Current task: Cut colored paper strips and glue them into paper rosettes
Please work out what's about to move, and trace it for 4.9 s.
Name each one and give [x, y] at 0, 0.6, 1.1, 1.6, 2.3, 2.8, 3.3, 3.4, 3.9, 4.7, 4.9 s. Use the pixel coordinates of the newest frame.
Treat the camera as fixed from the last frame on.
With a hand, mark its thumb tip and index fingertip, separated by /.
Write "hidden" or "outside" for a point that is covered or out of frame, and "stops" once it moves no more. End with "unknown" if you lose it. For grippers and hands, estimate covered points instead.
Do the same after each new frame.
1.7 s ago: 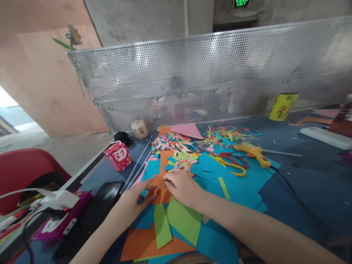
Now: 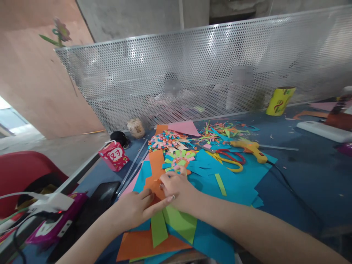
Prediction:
left hand: [147, 200]/[171, 198] [143, 193]/[150, 173] [151, 197]/[172, 193] [143, 190]/[151, 173] [142, 186]/[140, 165] [148, 193]/[163, 186] [150, 196]/[173, 195] [147, 194]/[165, 188] [147, 192]/[148, 171] [143, 195]/[159, 186] [148, 197]/[168, 196]
right hand: [163, 185]/[161, 185] [167, 191]/[160, 186] [165, 191]/[162, 189] [167, 191]/[162, 187] [167, 192]/[162, 188] [167, 191]/[162, 189] [166, 193]/[163, 188] stops

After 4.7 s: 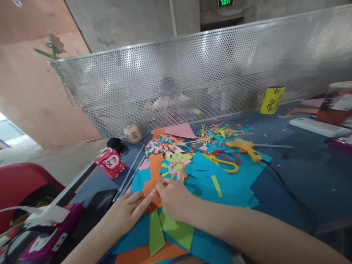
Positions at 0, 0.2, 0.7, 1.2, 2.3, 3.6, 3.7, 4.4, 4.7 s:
left hand: [139, 202]/[155, 192] [144, 203]/[164, 201] [141, 201]/[156, 196] [145, 205]/[164, 205] [153, 211]/[173, 225] [141, 202]/[150, 188] [142, 203]/[154, 191] [145, 195]/[156, 183] [144, 197]/[156, 184]

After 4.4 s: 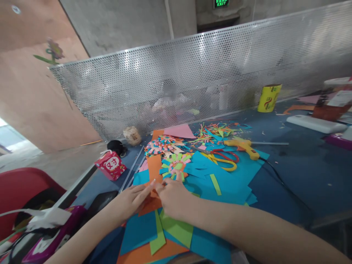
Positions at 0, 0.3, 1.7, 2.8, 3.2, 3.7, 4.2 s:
small orange paper strip: [155, 188] [154, 188] [154, 186] [152, 181] stops
left hand: [145, 195]/[155, 183] [144, 197]/[155, 184] [140, 194]/[144, 178] [150, 187]/[146, 158] [144, 179]/[135, 157] [153, 176]/[134, 156] [152, 176]/[117, 157]
right hand: [163, 200]/[157, 193] [163, 199]/[157, 191] [163, 197]/[158, 192] [159, 187]/[155, 190] [158, 182]/[156, 187] [158, 180]/[153, 184] [156, 181]/[152, 187]

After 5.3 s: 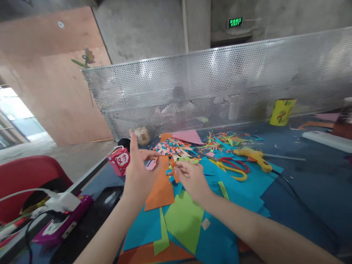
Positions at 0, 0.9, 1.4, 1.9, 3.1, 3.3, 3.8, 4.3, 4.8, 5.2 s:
small orange paper strip: [175, 172] [171, 166] [173, 170] [174, 167] [174, 173] [174, 174] [174, 171] [171, 171] [169, 173] [174, 171]
left hand: [160, 159]/[134, 132] [169, 167]/[141, 142] [171, 168]/[146, 141] [171, 168]/[150, 141] stops
right hand: [175, 168]/[169, 171] [175, 171]/[171, 174] [176, 170]/[173, 175] [177, 167]/[173, 171] [175, 172]/[171, 176] [175, 172]/[172, 174] [176, 170]/[171, 171] [173, 173]/[170, 173] [173, 175]/[168, 179] [176, 171]/[170, 170]

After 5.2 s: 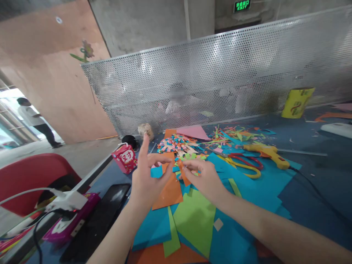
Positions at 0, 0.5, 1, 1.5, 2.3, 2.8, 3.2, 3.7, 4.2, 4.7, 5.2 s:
small orange paper strip: [181, 168] [181, 170] [180, 166] [183, 165] [179, 164] [179, 161] [180, 164] [181, 168] [179, 167] [179, 164] [177, 160]
left hand: [171, 163]/[148, 135] [175, 163]/[150, 137] [175, 161]/[157, 144] [178, 166]/[170, 148] [176, 167]/[175, 149] [170, 163]/[162, 141] [173, 165]/[166, 142] [176, 171]/[181, 151] [173, 168]/[172, 147] [165, 165]/[157, 141] [171, 162]/[161, 144]
right hand: [184, 168]/[177, 167] [182, 168]/[175, 169] [187, 169]/[177, 167] [191, 163]/[180, 161] [181, 164]/[180, 172] [184, 160]/[180, 167] [184, 164]/[179, 167] [182, 169]/[178, 173] [183, 166]/[179, 174] [184, 162]/[184, 173] [183, 162]/[177, 159]

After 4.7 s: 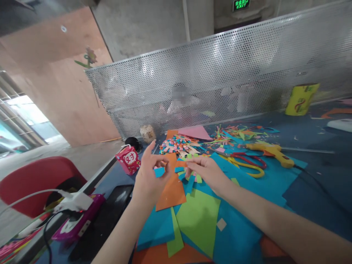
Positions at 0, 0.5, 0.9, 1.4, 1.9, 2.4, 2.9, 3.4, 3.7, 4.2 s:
left hand: [167, 165]/[158, 142] [172, 162]/[162, 145] [173, 166]/[168, 148] [174, 166]/[175, 146] [176, 173]/[185, 155] [173, 169]/[168, 143] [179, 169]/[158, 140] [178, 167]/[162, 140] [179, 167]/[160, 140] [176, 163]/[164, 147]
right hand: [186, 163]/[186, 173] [184, 163]/[179, 159] [185, 166]/[180, 156] [187, 168]/[179, 159] [188, 172]/[179, 169] [184, 172]/[180, 170] [186, 167]/[182, 159] [184, 170]/[180, 160] [182, 170]/[183, 159] [182, 167]/[183, 159]

